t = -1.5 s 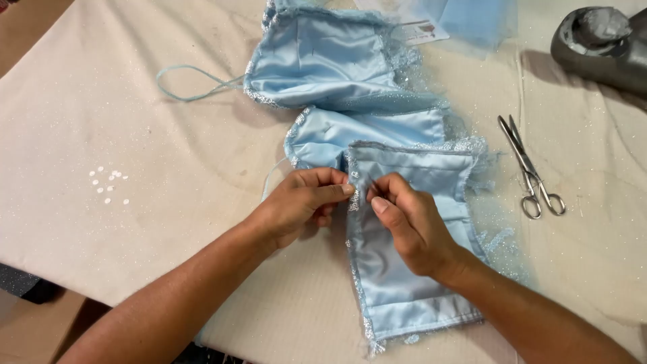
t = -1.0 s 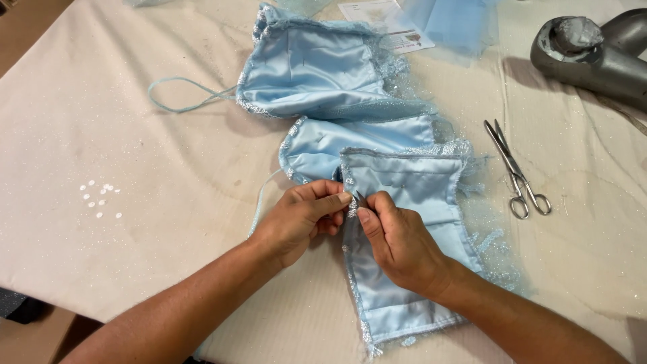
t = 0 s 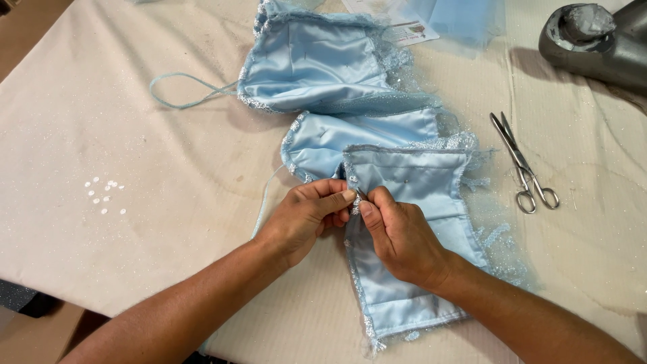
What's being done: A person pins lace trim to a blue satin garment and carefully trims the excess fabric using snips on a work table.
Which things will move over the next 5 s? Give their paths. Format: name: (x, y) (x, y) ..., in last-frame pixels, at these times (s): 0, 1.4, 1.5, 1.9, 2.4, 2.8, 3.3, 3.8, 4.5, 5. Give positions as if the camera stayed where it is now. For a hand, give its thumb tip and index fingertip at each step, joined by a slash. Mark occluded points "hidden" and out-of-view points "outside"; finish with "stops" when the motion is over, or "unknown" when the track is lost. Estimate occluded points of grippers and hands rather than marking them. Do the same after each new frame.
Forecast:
small black thread snips: (364, 197) (363, 198) (363, 198) (365, 197) (377, 182) (393, 187) (394, 203) (398, 193) (401, 196) (406, 199)
left hand: (354, 196)/(354, 197) (353, 196)/(353, 199) (353, 196)/(353, 199) (352, 197)/(353, 199) (345, 195)/(344, 197) (339, 191)/(344, 197) (340, 193)/(345, 198) (344, 192)/(349, 198) (341, 191)/(348, 199) (352, 202)/(334, 206)
right hand: (366, 202)/(366, 218) (366, 203)/(368, 221) (367, 202)/(369, 222) (371, 199)/(367, 222) (380, 186)/(372, 205) (362, 197)/(382, 186) (359, 194)/(381, 200) (362, 197)/(383, 192) (362, 199)/(384, 190) (367, 198)/(391, 194)

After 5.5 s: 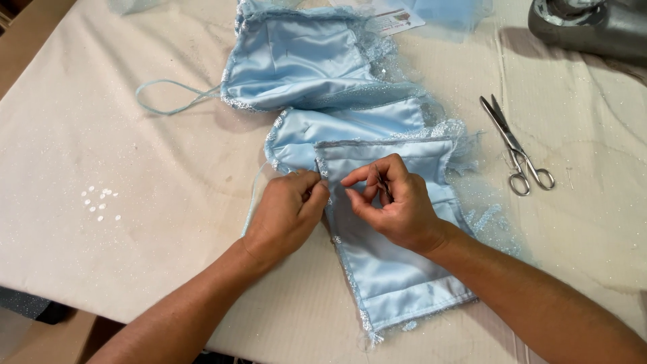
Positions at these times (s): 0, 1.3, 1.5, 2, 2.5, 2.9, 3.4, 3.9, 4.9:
small black thread snips: (384, 187) (386, 206) (380, 212) (378, 230) (400, 186) (370, 205) (363, 206) stops
left hand: (320, 185)/(321, 201) (336, 199)/(339, 205) (336, 200)/(339, 207) (338, 200)/(339, 209) (339, 204)/(341, 211) (341, 206)/(339, 213) (343, 206)/(342, 212) (344, 208)/(345, 214) (345, 210)/(346, 216)
right hand: (352, 191)/(371, 184) (356, 190)/(374, 200) (352, 194)/(369, 208) (352, 202)/(367, 218) (367, 186)/(381, 186) (371, 200)/(379, 215) (368, 197)/(383, 230) (369, 199)/(383, 231) (361, 203)/(386, 226)

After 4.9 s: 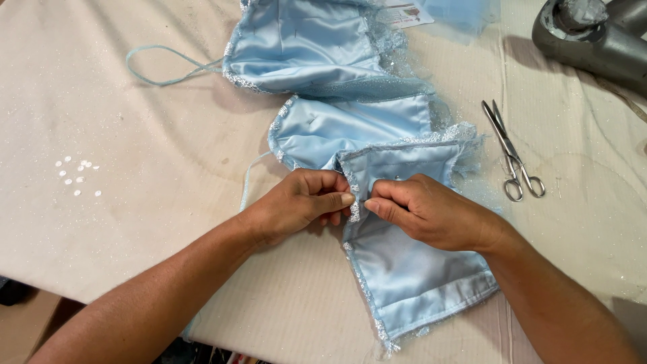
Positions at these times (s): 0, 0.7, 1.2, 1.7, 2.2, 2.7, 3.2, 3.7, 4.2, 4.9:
blue satin garment with lace trim: (366, 159) (371, 158) (370, 158) (372, 159) (371, 156) (370, 156) (372, 156) (378, 161) stops
small black thread snips: (368, 200) (398, 203) (393, 204) (395, 197) (395, 189) (394, 189) (387, 190) (385, 207) (377, 208) (377, 207)
right hand: (369, 196)/(393, 221) (372, 201)/(370, 192) (369, 206)/(368, 194) (365, 205)/(368, 195) (367, 197)/(370, 192) (366, 199)/(366, 195) (360, 200)/(366, 200) (389, 211)/(380, 219) (382, 209)/(376, 226) (377, 212)/(377, 222)

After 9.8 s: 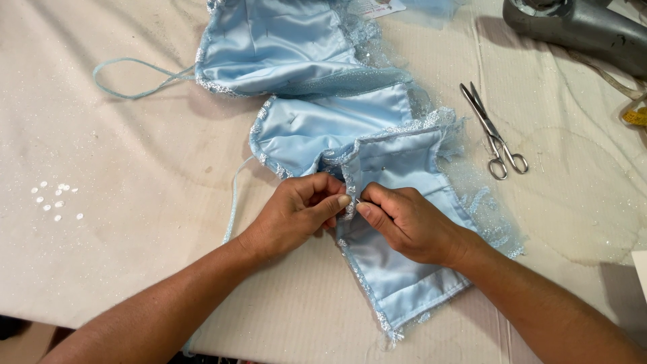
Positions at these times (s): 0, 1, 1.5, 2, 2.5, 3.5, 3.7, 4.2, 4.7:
small black thread snips: (361, 200) (362, 192) (372, 185) (392, 202) (387, 199) (419, 170) (409, 178) (419, 183) (404, 220)
right hand: (364, 199)/(371, 219) (364, 193)/(367, 212) (374, 185)/(373, 204) (361, 206)/(368, 200) (359, 200)/(359, 202) (401, 167)/(406, 168) (378, 180)/(383, 179) (387, 178)/(381, 175) (362, 236)/(356, 224)

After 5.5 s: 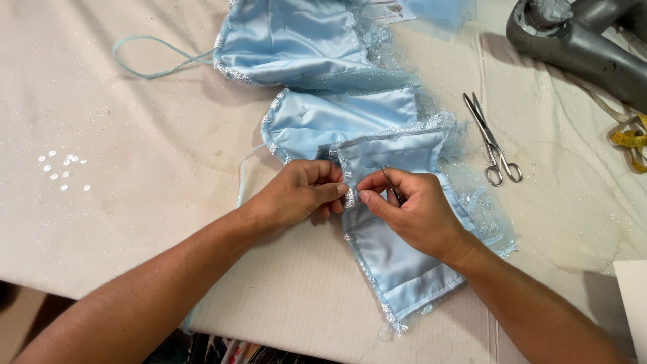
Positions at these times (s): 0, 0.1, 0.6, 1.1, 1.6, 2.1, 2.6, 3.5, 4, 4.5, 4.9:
small black thread snips: (395, 190) (396, 191) (394, 197) (389, 187) (402, 178) (400, 187) (396, 186) (381, 198) (378, 197) stops
right hand: (370, 196)/(365, 191) (368, 197)/(365, 191) (359, 192)/(364, 191) (358, 193)/(365, 192) (374, 185)/(377, 184) (369, 192)/(371, 191) (367, 195)/(370, 195) (378, 197)/(377, 202) (372, 199)/(376, 204) (374, 198)/(379, 208) (376, 196)/(379, 216)

